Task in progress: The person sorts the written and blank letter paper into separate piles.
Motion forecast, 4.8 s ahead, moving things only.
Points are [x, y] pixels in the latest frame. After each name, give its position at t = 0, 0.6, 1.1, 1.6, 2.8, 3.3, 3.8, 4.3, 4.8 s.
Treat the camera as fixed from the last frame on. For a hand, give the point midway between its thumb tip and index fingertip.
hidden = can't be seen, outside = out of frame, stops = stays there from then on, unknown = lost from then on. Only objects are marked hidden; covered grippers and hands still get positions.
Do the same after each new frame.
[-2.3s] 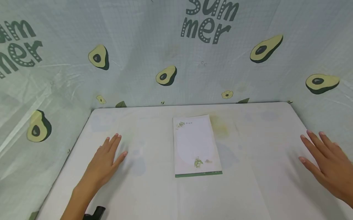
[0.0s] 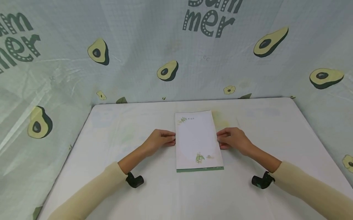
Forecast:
pale pink letter sheet with writing: [198, 139] [194, 138] [194, 138] [196, 132] [212, 130] [220, 130] [227, 130] [235, 129] [242, 128]
left hand: [172, 137] [172, 135] [173, 135] [174, 132] [187, 129] [195, 128] [202, 128] [209, 127] [215, 125]
right hand: [215, 137] [212, 137] [211, 135] [216, 132] [232, 130] [239, 131] [247, 130] [257, 129] [264, 128]

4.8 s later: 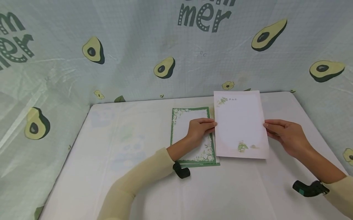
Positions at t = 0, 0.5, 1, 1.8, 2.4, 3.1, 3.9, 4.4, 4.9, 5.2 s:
pale pink letter sheet with writing: [240, 124] [244, 126] [245, 127] [244, 129] [245, 131] stops
left hand: [213, 122] [217, 126] [218, 126] [219, 128] [221, 130] [183, 120] [164, 129] [166, 131] [169, 133] [169, 134]
right hand: [263, 124] [265, 125] [265, 126] [262, 126] [263, 127] [252, 128] [215, 134] [210, 134] stops

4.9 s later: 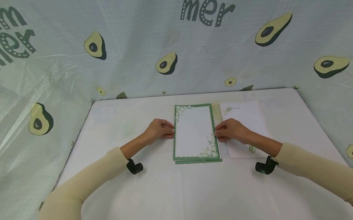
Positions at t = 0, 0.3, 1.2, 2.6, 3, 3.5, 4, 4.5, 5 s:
green-bordered blank letter sheet: [195, 131] [194, 132] [193, 129] [194, 127] [194, 125] [194, 124] [194, 123] [193, 123] [189, 122]
left hand: [172, 130] [171, 130] [170, 127] [172, 124] [172, 124] [170, 122] [171, 122] [170, 123] [166, 122]
right hand: [213, 132] [212, 132] [211, 128] [211, 123] [211, 122] [213, 121] [213, 122] [212, 123] [208, 121]

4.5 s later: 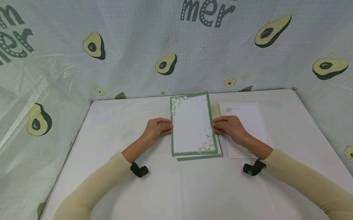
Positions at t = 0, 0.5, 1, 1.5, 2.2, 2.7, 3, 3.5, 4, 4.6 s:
green-bordered blank letter sheet: [192, 124] [188, 123] [186, 123] [181, 125] [171, 127] [168, 128] [164, 129] [157, 130] [154, 130] [152, 130]
left hand: [169, 124] [165, 123] [163, 123] [158, 124] [148, 126] [144, 128] [141, 129] [136, 130] [133, 130] [131, 130]
right hand: [211, 123] [207, 122] [205, 123] [200, 124] [190, 127] [186, 127] [182, 128] [176, 129] [172, 128] [170, 127]

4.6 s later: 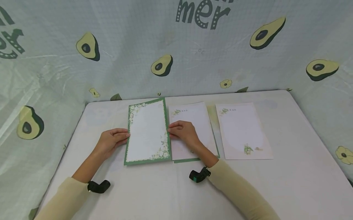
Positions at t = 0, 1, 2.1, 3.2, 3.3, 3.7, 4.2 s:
left hand: [127, 132] [125, 131] [121, 134] [131, 137] [135, 137] [150, 134] [163, 131]
right hand: [166, 128] [163, 129] [163, 130] [208, 121] [211, 122] [212, 125] [209, 127]

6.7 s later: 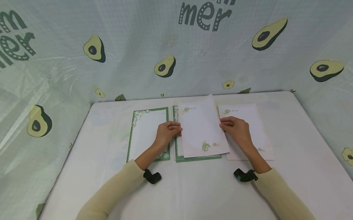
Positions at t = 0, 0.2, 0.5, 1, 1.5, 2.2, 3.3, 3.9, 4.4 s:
pale pink letter sheet with writing: [202, 127] [202, 127] [204, 125] [209, 121] [212, 122] [218, 120] [226, 120] [229, 121] [232, 123]
left hand: [179, 127] [179, 126] [181, 124] [186, 120] [189, 122] [194, 120] [201, 122] [204, 122] [208, 123]
right hand: [218, 122] [219, 123] [222, 122] [228, 120] [231, 121] [237, 120] [246, 122] [249, 122] [252, 123]

